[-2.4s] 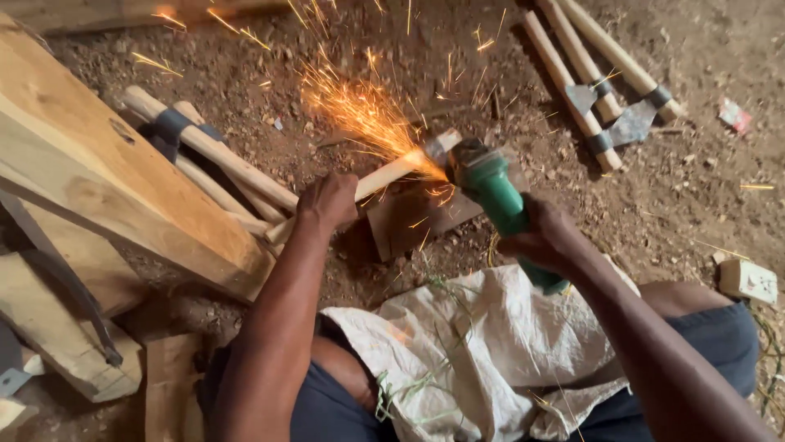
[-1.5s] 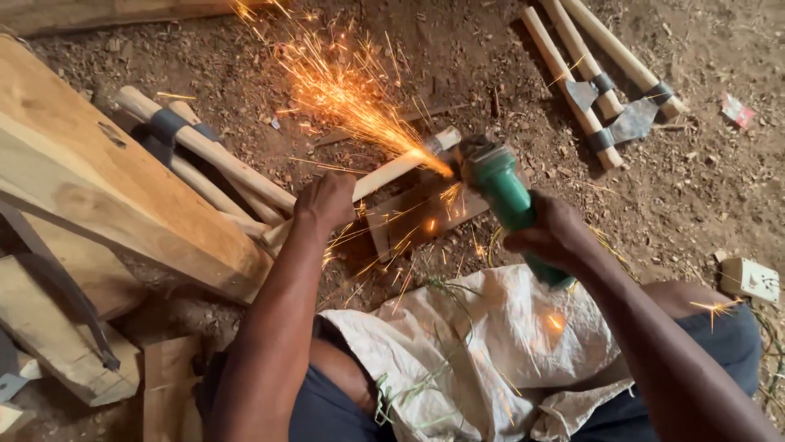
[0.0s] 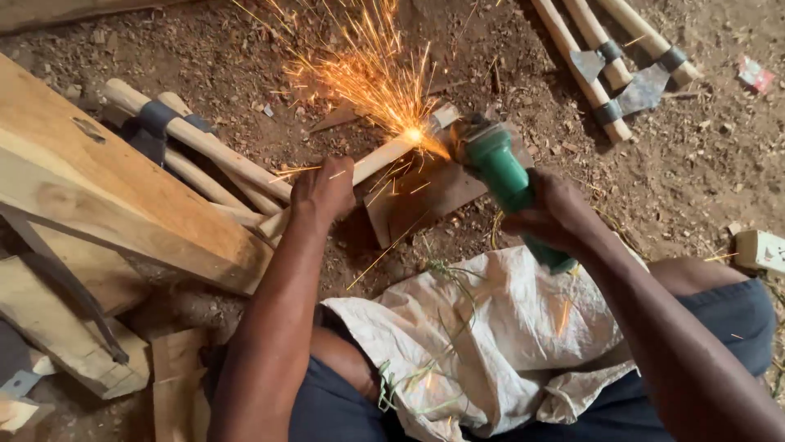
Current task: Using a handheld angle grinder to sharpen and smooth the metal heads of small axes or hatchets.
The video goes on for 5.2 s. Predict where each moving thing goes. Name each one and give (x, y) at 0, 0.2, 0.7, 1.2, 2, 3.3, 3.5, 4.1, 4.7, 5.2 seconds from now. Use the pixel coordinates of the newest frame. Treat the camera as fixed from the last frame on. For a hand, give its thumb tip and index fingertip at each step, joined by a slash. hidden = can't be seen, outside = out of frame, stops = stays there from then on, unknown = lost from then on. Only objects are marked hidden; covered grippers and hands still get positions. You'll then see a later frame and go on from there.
green angle grinder: (507, 182) (507, 186) (499, 182) (507, 178) (516, 182) (545, 174) (550, 174) (533, 185) (592, 185) (583, 171)
wooden-handled hatchet: (372, 163) (370, 167) (373, 171) (374, 169) (370, 168) (372, 179) (375, 169) (374, 163) (370, 195) (446, 259)
left hand: (341, 189)/(344, 181) (340, 189)/(344, 183) (343, 190)/(343, 189) (344, 190)/(346, 185) (339, 189)/(341, 179) (339, 198)/(341, 188) (332, 192)/(337, 187) (334, 183)/(338, 179) (348, 231)/(344, 212) (449, 306)/(435, 295)
right hand: (508, 228)/(518, 196) (507, 227)/(517, 197) (502, 221)/(509, 190) (503, 220)/(515, 191) (516, 224)/(522, 188) (542, 209)/(549, 185) (547, 214)/(552, 178) (538, 223)/(535, 196) (589, 217)/(586, 196) (573, 218)/(579, 177)

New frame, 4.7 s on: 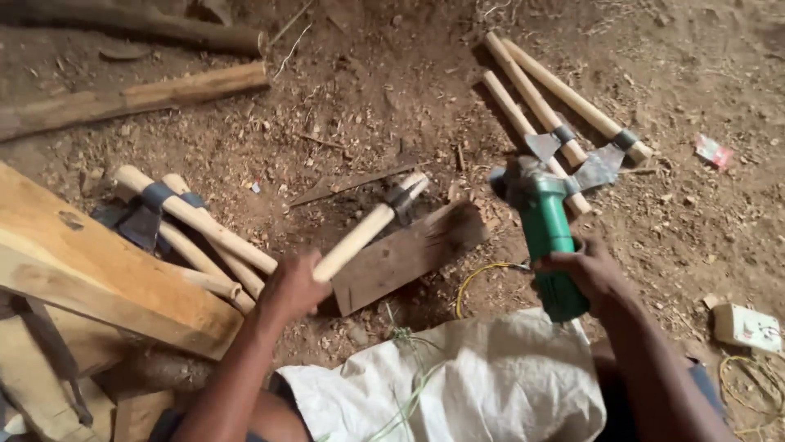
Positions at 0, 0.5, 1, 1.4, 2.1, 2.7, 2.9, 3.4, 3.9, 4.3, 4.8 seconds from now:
green angle grinder: (545, 231) (531, 219) (492, 241) (475, 244) (475, 240) (473, 227) (466, 239) (468, 233) (466, 247) (470, 240) (471, 242)
wooden-handled hatchet: (348, 247) (419, 304) (425, 318) (423, 307) (424, 307) (432, 302) stops
left hand: (328, 280)/(324, 263) (423, 350)/(412, 340) (426, 355)/(417, 340) (432, 329)/(419, 330) (386, 288)/(381, 297) (439, 317)/(418, 314) (440, 329)/(428, 329) (431, 333)/(426, 335) (431, 334)/(423, 332) stops
right hand: (542, 260)/(543, 241) (524, 261)/(531, 225) (495, 282)/(500, 243) (496, 256)/(489, 244) (488, 279)/(485, 242) (480, 269)/(483, 242) (480, 279)/(482, 243) (477, 280)/(480, 246) (480, 289)/(479, 246) (478, 283)/(482, 250) (485, 266)/(484, 248)

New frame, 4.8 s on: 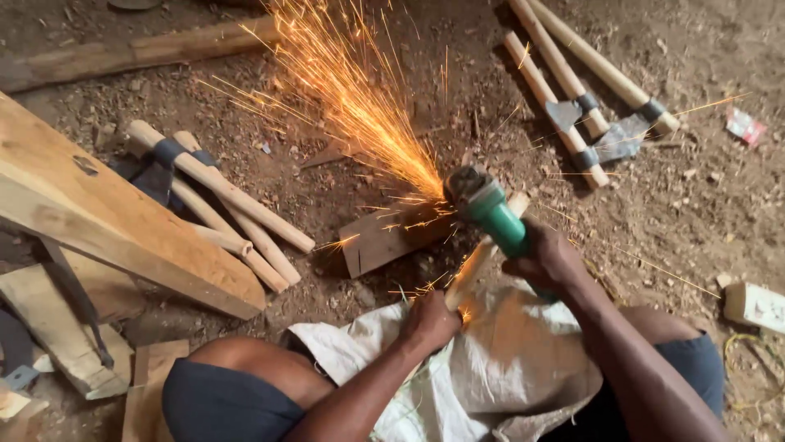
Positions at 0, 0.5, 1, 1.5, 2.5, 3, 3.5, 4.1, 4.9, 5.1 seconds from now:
green angle grinder: (499, 223) (517, 213) (528, 217) (522, 211) (501, 227) (506, 218) (504, 224) (508, 223) (508, 217) (500, 225)
right hand: (513, 249)/(512, 230) (512, 255)/(519, 224) (528, 259)/(536, 218) (520, 253)/(528, 222) (517, 268)/(520, 232) (513, 267)/(521, 232) (517, 267)/(520, 227) (537, 257)/(533, 231) (518, 259)/(521, 227) (514, 262)/(515, 233)

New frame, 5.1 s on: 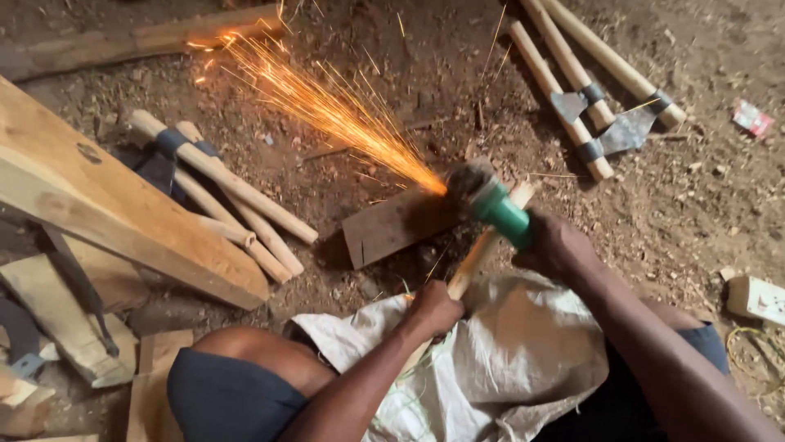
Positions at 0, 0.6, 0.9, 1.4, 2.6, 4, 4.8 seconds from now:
green angle grinder: (505, 216) (509, 212) (521, 204) (520, 207) (506, 202) stops
right hand: (520, 253)/(520, 224) (517, 251)/(524, 221) (524, 249)/(537, 219) (524, 250)/(531, 221) (516, 244)/(522, 218) stops

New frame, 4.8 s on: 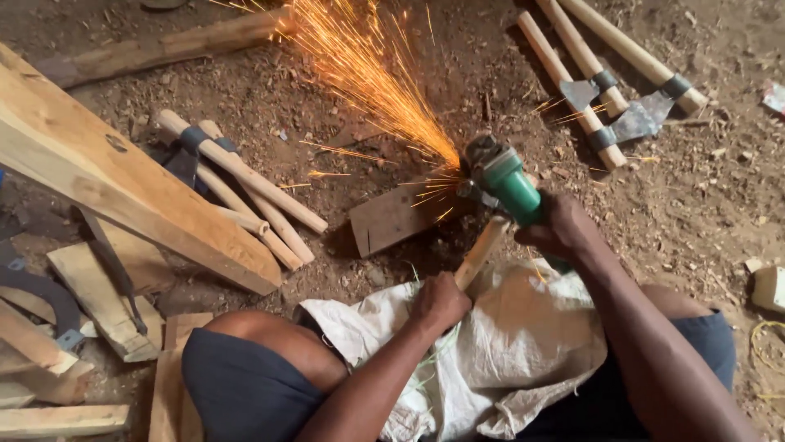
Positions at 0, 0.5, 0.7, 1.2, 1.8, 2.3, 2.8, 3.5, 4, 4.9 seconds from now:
green angle grinder: (516, 195) (526, 191) (523, 195) (528, 204) (520, 205) (509, 209) (502, 220) (516, 211) (520, 214) (523, 197)
left hand: (458, 297)/(453, 292) (460, 300)/(456, 294) (461, 300)/(458, 292) (459, 300)/(456, 293) (466, 303)/(463, 305) (459, 302)/(452, 301) (454, 304)/(448, 302) (462, 301)/(457, 303) (461, 301)/(457, 300) (461, 300)/(455, 296)
right hand: (523, 237)/(528, 208) (525, 234)/(533, 203) (524, 238)/(531, 209) (529, 241)/(537, 212) (543, 238)/(545, 212) (536, 248)/(535, 219) (532, 252)/(530, 226) (540, 251)/(540, 222) (541, 248)/(543, 216) (528, 245)/(535, 214)

